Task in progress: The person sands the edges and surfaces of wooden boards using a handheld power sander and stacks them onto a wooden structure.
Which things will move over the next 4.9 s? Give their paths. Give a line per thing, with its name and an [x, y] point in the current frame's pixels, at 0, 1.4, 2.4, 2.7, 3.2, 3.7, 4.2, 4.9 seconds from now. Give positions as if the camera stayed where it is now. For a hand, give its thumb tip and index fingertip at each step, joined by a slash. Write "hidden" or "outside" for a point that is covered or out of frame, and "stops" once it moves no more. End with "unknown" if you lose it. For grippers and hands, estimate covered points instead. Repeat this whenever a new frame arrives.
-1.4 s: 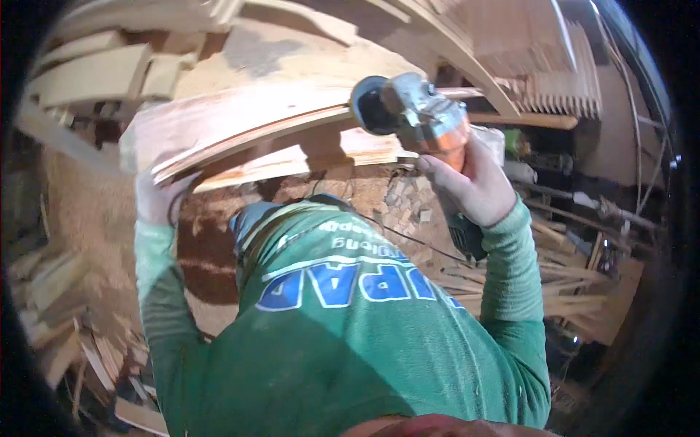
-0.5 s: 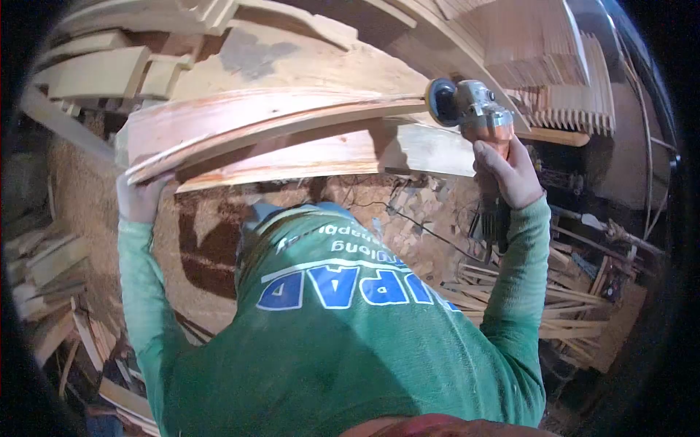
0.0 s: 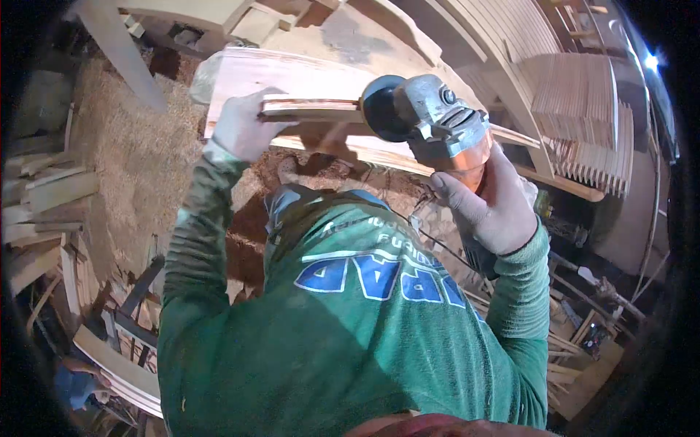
orange and grey power sander: [457, 155] [545, 185] [509, 238] [517, 218] [505, 222] [506, 203] [521, 196] [520, 195]
wooden board with dark knot: [377, 113] [379, 103] [379, 150] [388, 127] stops
left hand: [291, 120]/[288, 95] [264, 118]/[257, 98] [408, 199]/[443, 182] [460, 209]/[482, 170] [504, 248]/[494, 246] [505, 228]/[506, 208] [511, 210]/[512, 198] [470, 192]/[465, 181]
right hand: [442, 180]/[451, 132] [558, 186]/[555, 182] [528, 238]/[521, 233] [538, 223]/[532, 220] [533, 229]/[528, 223] [523, 209]/[517, 205] [531, 195]/[527, 192] [519, 190]/[517, 198]

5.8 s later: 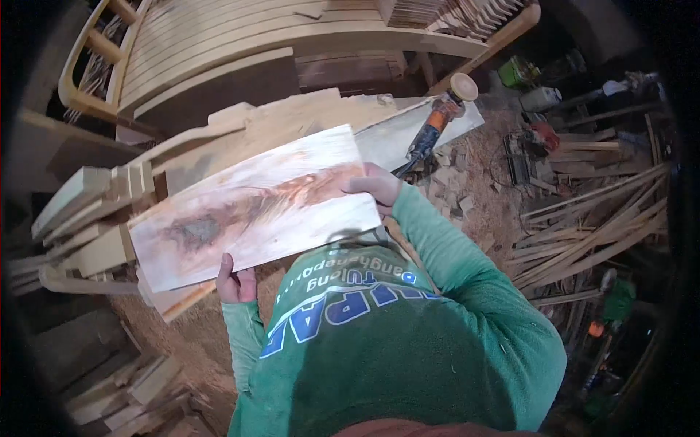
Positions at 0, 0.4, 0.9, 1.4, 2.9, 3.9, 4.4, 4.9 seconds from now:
orange and grey power sander: [435, 122] [435, 122] [435, 122] [435, 122] [435, 122] [425, 139] [387, 158] [322, 217]
wooden board with dark knot: [257, 208] [409, 22] outside outside outside hidden hidden hidden
left hand: [225, 255]/[226, 241] [332, 38]/[342, 18] [267, 188]/[242, 177] [268, 203]/[239, 201] [263, 208]/[242, 202] [421, 200]/[413, 184] [290, 197]/[286, 190] [228, 199]/[219, 198]
right hand: [343, 191]/[321, 179] [512, 119]/[477, 78] [530, 1]/outside outside [505, 14]/[509, 25] [428, 124]/[415, 126] [372, 165]/[374, 158] [314, 241]/[323, 219]

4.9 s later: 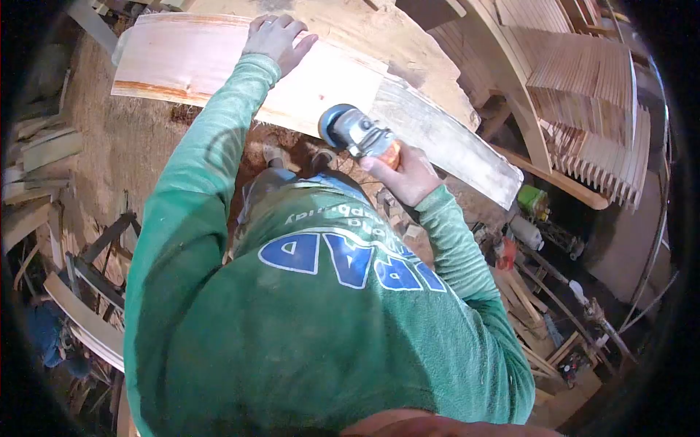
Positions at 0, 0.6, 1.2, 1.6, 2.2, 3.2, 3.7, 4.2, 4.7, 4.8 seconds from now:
orange and grey power sander: [381, 149] [394, 81] [388, 109] [387, 81] [395, 110] [358, 136] [394, 89] [410, 81] [379, 74] [400, 66]
left hand: [311, 38]/[300, 28] [308, 33]/[299, 29] [310, 33]/[300, 31] [308, 32]/[299, 29] [308, 33]/[299, 30] [307, 32]/[299, 29] [307, 32]/[300, 19] [309, 90]/[312, 56] [250, 118]/[266, 67] [262, 124]/[285, 78]
right hand: [364, 164]/[378, 150] [378, 83]/[387, 84] [369, 121]/[371, 118] [372, 87]/[377, 82] [380, 124]/[384, 116] [335, 149]/[350, 140] [376, 98]/[381, 93] [393, 90]/[401, 92] [360, 88]/[373, 80] [384, 71]/[392, 79]

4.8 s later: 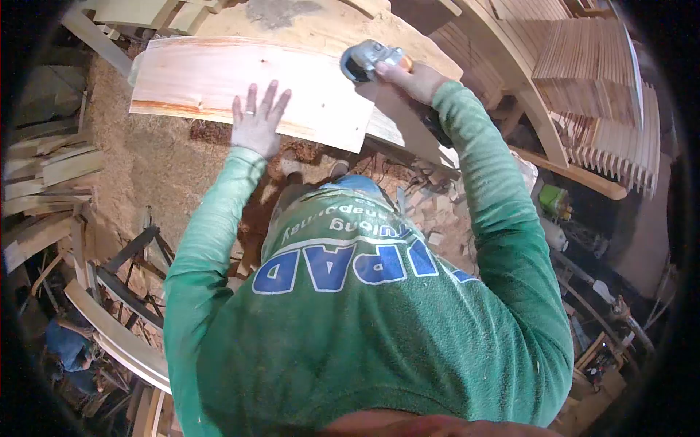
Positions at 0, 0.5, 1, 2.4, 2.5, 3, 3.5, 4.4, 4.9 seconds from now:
orange and grey power sander: [394, 68] [426, 84] [474, 183] [414, 123] [425, 96] [411, 145] [407, 112] [401, 148] [402, 147]
pale wooden board with orange edges: [254, 86] [254, 85] [260, 96] [287, 83] stops
left hand: [271, 134]/[288, 90] [292, 129]/[327, 116] [303, 150]/[322, 128] [310, 52]/[303, 31] [310, 52]/[302, 32] [310, 52]/[302, 33] [311, 51]/[302, 33] [311, 52]/[302, 34] [318, 41]/[306, 36]
right hand: [376, 73]/[389, 81] [417, 81]/[422, 90] [490, 180]/[474, 171] [399, 135]/[410, 133] [410, 104]/[422, 108] [397, 163]/[402, 145] [391, 124]/[397, 116] [381, 161]/[387, 153] [383, 159]/[393, 152]

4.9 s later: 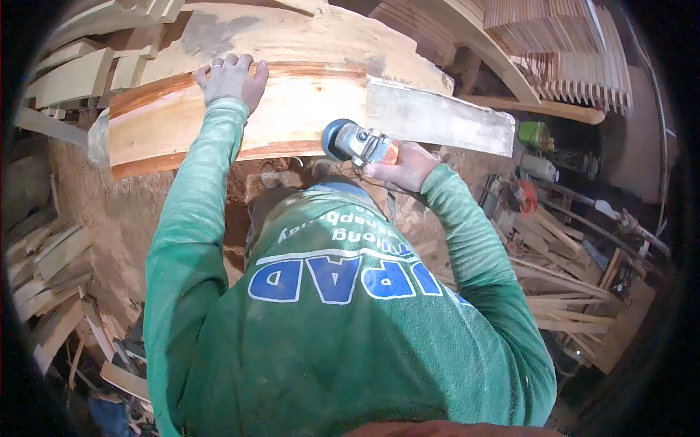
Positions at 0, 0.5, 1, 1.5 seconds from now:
orange and grey power sander: [380, 151] [385, 85] [392, 76] [370, 164]
left hand: [261, 65]/[246, 62] [260, 63]/[246, 63] [261, 62]/[247, 61] [299, 56]/[287, 58]
right hand: [366, 171]/[371, 156] [370, 97]/[376, 95] [377, 84]/[383, 93] [351, 178]/[363, 164]

